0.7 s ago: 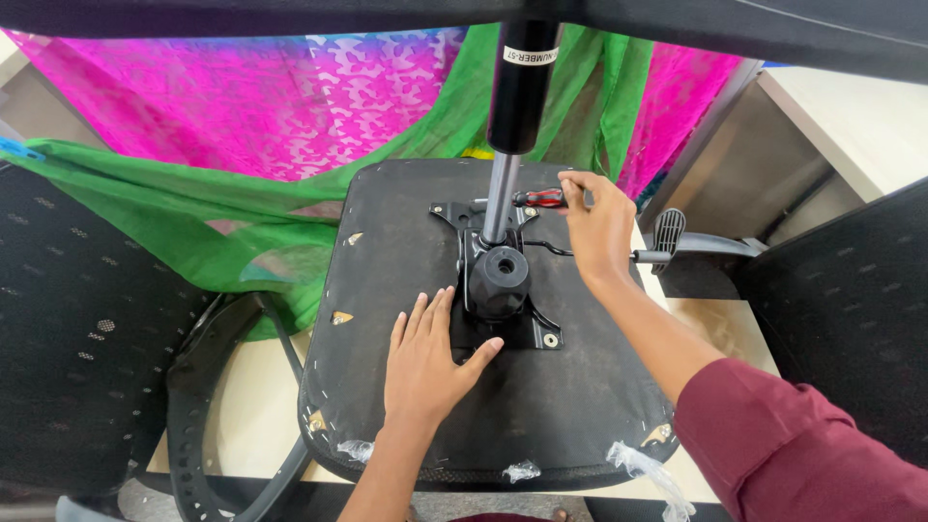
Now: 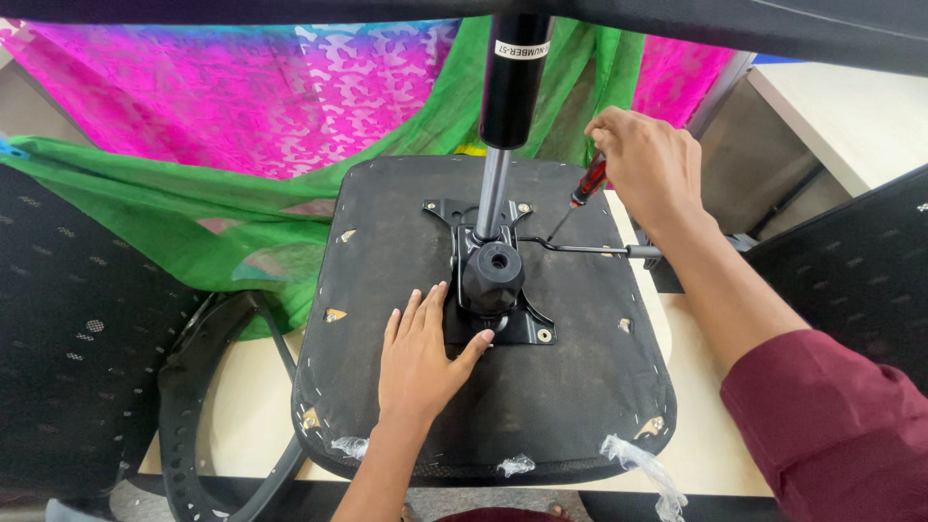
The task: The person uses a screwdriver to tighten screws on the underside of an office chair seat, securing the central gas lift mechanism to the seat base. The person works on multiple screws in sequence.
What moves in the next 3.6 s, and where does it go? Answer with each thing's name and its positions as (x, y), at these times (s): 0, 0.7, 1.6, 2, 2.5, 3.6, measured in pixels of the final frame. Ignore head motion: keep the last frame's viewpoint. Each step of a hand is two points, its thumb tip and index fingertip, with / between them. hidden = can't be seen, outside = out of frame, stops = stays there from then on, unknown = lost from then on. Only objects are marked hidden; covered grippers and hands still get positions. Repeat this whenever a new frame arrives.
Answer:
red and black screwdriver: (584, 188) (572, 152) (564, 166) (564, 168) (550, 162) (552, 154)
right hand: (598, 133)/(595, 135) (584, 132)/(596, 99) (574, 151)/(582, 126) (576, 150)/(586, 126) (558, 121)/(559, 96) (568, 105)/(569, 79)

